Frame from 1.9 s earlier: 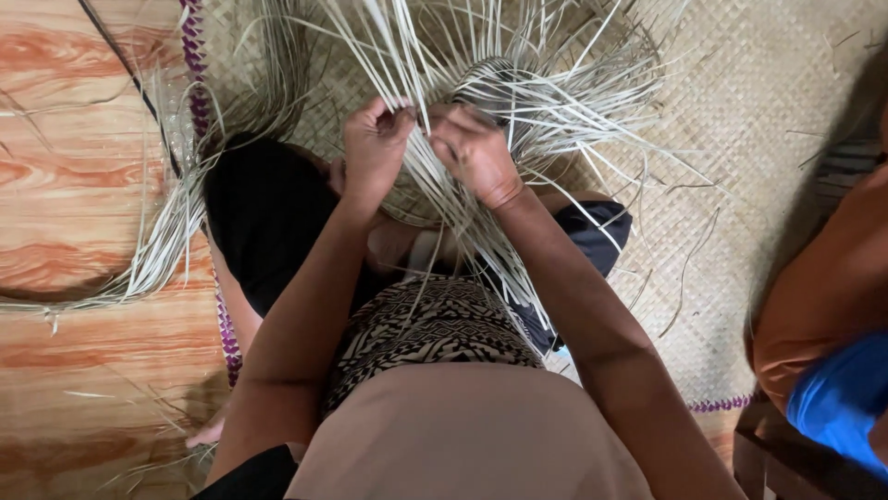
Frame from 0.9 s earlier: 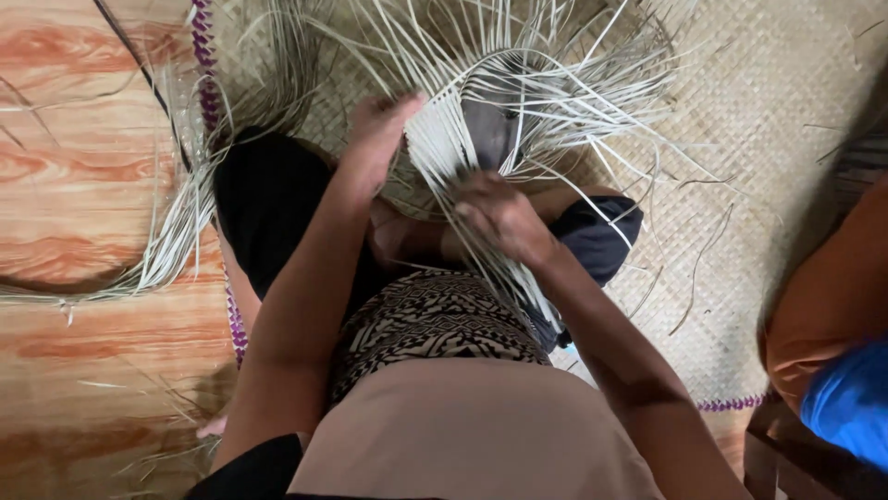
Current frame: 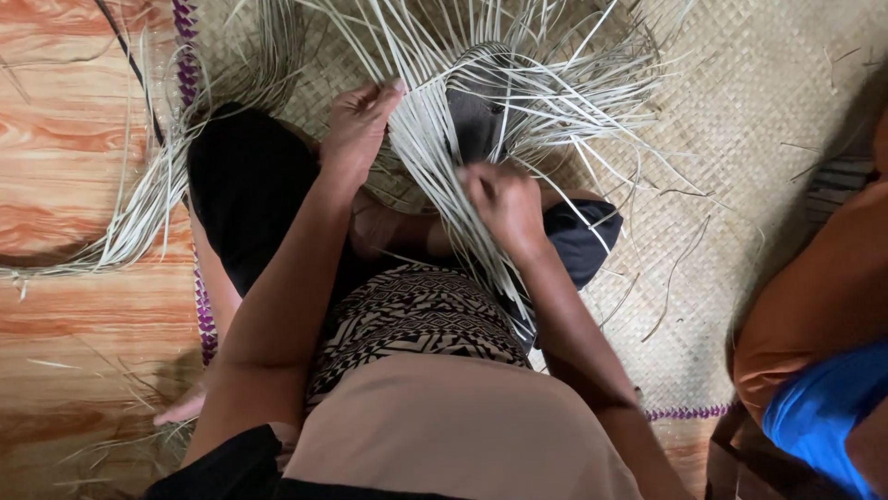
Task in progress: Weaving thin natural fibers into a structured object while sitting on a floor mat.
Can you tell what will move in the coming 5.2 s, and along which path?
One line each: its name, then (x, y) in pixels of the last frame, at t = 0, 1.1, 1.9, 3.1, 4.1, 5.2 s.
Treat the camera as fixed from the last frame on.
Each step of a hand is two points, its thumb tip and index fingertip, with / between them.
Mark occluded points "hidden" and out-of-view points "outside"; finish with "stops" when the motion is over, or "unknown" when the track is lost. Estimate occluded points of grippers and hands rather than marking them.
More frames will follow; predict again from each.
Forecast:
left hand: (400, 89)/(402, 83) (400, 112)/(402, 109) (395, 112)/(397, 105) (400, 125)/(399, 108) (398, 116)/(393, 99) (400, 116)/(402, 110)
right hand: (469, 177)/(467, 177) (425, 145)/(428, 138) (418, 141)/(414, 125) (423, 93)/(413, 87) (416, 108)/(405, 96) (415, 146)/(420, 141)

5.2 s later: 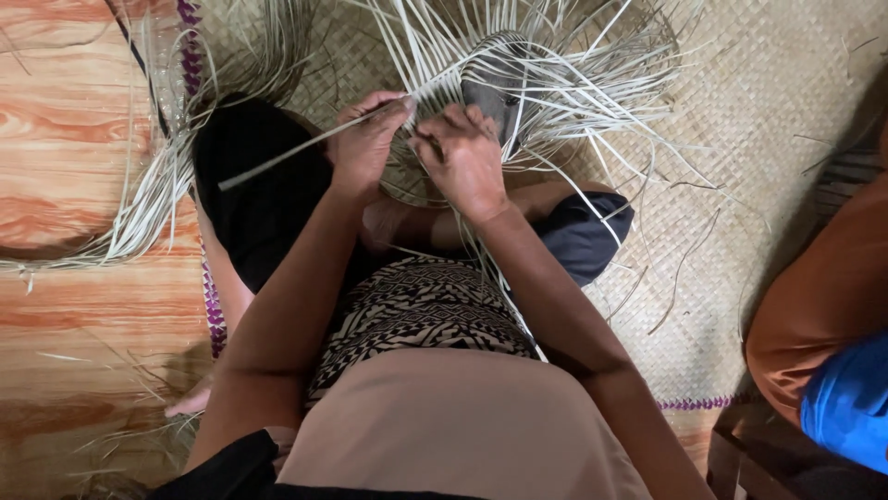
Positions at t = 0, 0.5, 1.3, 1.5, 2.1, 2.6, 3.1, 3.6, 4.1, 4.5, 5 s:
left hand: (404, 108)/(405, 101) (389, 126)/(390, 115) (399, 113)/(404, 102) (396, 117)/(390, 98) (414, 127)/(405, 125) (409, 118)/(394, 95) (394, 107)/(400, 120) (400, 123)/(401, 117) (385, 100)/(396, 114) (392, 122)/(396, 122) (409, 131)/(399, 129)
right hand: (419, 139)/(424, 133) (429, 135)/(426, 128) (396, 162)/(390, 169) (369, 199)/(355, 183) (427, 130)/(410, 120) (431, 153)/(424, 141) (424, 144)/(429, 127) (435, 138)/(429, 127) (411, 144)/(410, 132) (388, 201)/(381, 191) (413, 169)/(403, 155)

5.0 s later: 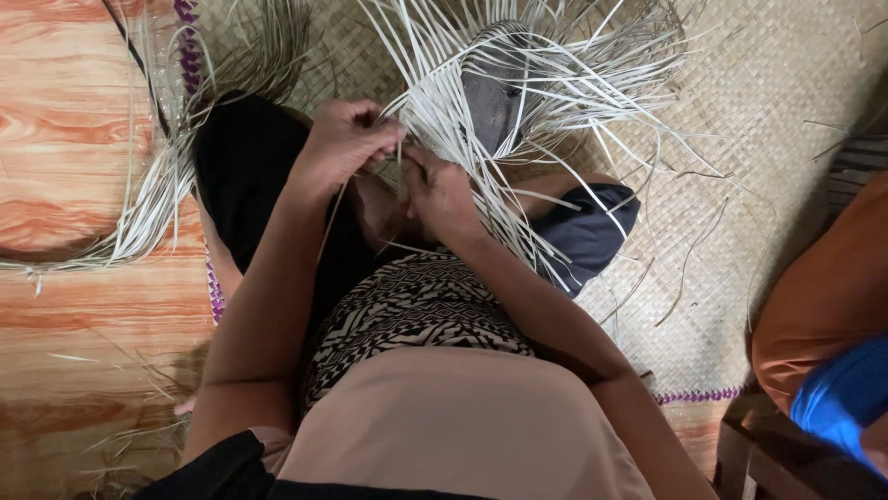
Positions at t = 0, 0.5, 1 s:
left hand: (402, 130)/(392, 129) (385, 133)/(379, 137) (393, 148)/(395, 143)
right hand: (407, 168)/(396, 155) (394, 163)/(388, 158) (397, 179)/(405, 173)

